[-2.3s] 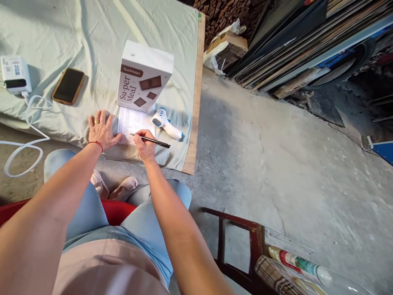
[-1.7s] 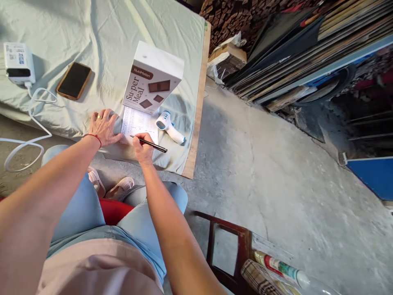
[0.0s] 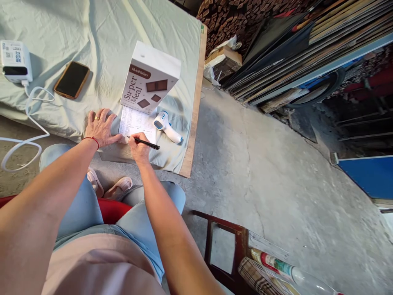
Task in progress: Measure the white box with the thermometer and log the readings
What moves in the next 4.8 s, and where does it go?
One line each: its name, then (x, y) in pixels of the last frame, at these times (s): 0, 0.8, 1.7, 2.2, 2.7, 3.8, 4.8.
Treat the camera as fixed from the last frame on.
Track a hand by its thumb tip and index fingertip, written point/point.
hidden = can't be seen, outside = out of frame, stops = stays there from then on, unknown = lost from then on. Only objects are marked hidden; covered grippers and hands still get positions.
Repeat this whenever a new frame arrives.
white Super Meal box: (149, 79) (149, 79) (149, 79) (149, 79) hidden (124, 92) (117, 77)
black pen: (144, 142) (144, 143) (146, 143) (138, 113) (124, 112) stops
white and blue infrared thermometer: (167, 128) (167, 128) (167, 128) (167, 128) (167, 128) (167, 128) (131, 107)
right hand: (131, 136)/(131, 140) (132, 136)/(133, 140) (133, 137)/(134, 140) (143, 130)/(141, 127) unknown

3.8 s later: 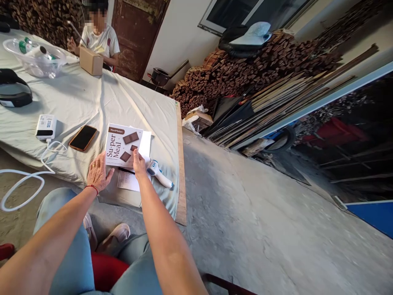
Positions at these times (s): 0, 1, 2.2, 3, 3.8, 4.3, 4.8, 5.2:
white Super Meal box: (127, 147) (122, 141) stops
black pen: (127, 170) (127, 170) (127, 170) (140, 172) (144, 192) stops
white and blue infrared thermometer: (160, 175) (132, 163) (157, 167) (161, 176) stops
left hand: (111, 169)/(104, 154) (107, 173)/(107, 156) (107, 172)/(106, 157) (108, 173)/(107, 156) (119, 178)/(108, 153) stops
right hand: (134, 147)/(130, 150) (130, 162)/(126, 165) (151, 171)/(157, 168) (140, 177)/(141, 176) (134, 186)/(134, 187) stops

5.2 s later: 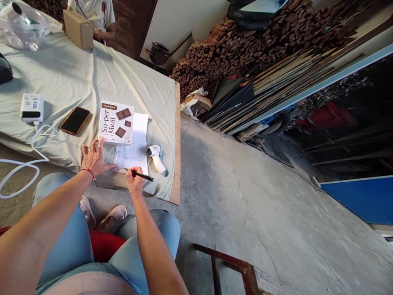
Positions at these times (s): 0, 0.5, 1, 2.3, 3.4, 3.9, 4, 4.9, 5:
black pen: (139, 175) (139, 175) (145, 176) (136, 158) (136, 158) (136, 158) (136, 158) (153, 171) (147, 173)
white and blue infrared thermometer: (157, 160) (157, 160) (157, 160) (122, 143) (121, 143) (124, 143) (134, 146) (156, 161) (156, 161)
right hand: (130, 170)/(130, 172) (131, 170)/(131, 173) (137, 168)/(137, 168) (121, 143)/(119, 152) (120, 143)/(118, 153) (125, 145)/(121, 153) (132, 147)/(130, 150) (139, 165)/(139, 166) (132, 168)/(133, 168)

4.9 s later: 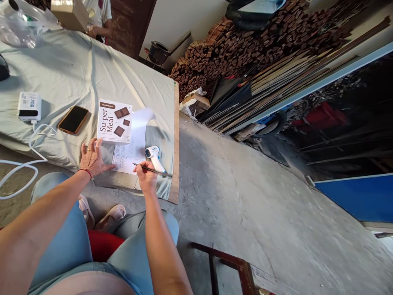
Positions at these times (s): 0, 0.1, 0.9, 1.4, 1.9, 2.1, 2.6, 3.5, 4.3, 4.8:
white Super Meal box: (115, 120) (115, 120) (115, 120) (115, 120) (115, 120) (115, 120) (115, 120) (113, 133) (119, 124) (117, 123)
black pen: (152, 170) (146, 173) (135, 175) (137, 176) (139, 176) (138, 176) (137, 156) hidden (126, 159) (126, 159)
white and blue infrared thermometer: (155, 160) (155, 160) (155, 160) (155, 160) (155, 160) (155, 160) (155, 160) (155, 160) (151, 138) (129, 128)
left hand: (113, 165)/(101, 139) (113, 165)/(101, 139) (113, 164)/(101, 140) (112, 164)/(101, 140) (113, 165)/(101, 140) (113, 166)/(101, 140) (113, 167)/(101, 140) (105, 150)/(94, 134) (108, 137)/(108, 133) (106, 139)/(106, 134)
right hand: (138, 165)/(138, 166) (131, 168)/(132, 168) (124, 171)/(124, 172) (126, 170)/(125, 172) (129, 170)/(128, 173) (128, 170)/(128, 172) (140, 165)/(139, 161) (125, 149)/(124, 147) (151, 144)/(143, 148) (128, 132)/(126, 140)

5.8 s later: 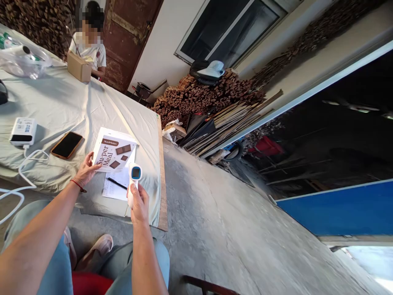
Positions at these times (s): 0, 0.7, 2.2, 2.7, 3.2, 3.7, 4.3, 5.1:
black pen: (120, 185) (120, 185) (128, 203) stops
white and blue infrared thermometer: (134, 181) (140, 191) (150, 191) stops
left hand: (101, 165)/(97, 152) (98, 160)/(93, 154) (107, 191)/(111, 177) stops
right hand: (132, 183)/(129, 186) (138, 195)/(133, 192) (116, 194)/(114, 196) stops

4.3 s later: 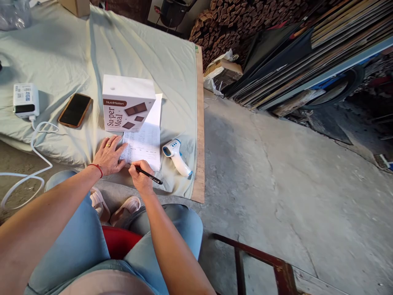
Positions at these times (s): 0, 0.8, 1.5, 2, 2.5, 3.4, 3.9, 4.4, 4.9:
black pen: (147, 175) (148, 175) (147, 175) (150, 174) (147, 174) (147, 176) (151, 175) (152, 176) (156, 153)
left hand: (123, 161)/(125, 145) (122, 161)/(125, 145) (122, 160)/(125, 145) (122, 161)/(126, 145) (123, 161)/(126, 145) (125, 161)/(127, 145) (124, 161)/(127, 145) (122, 159)/(127, 145) (118, 168)/(123, 147)
right hand: (133, 165)/(132, 167) (133, 165)/(132, 167) (133, 166)/(132, 169) (135, 166)/(133, 169) (135, 166)/(133, 169) (135, 166)/(134, 169) (138, 165)/(137, 168) (141, 165)/(140, 164) (142, 161)/(139, 163)

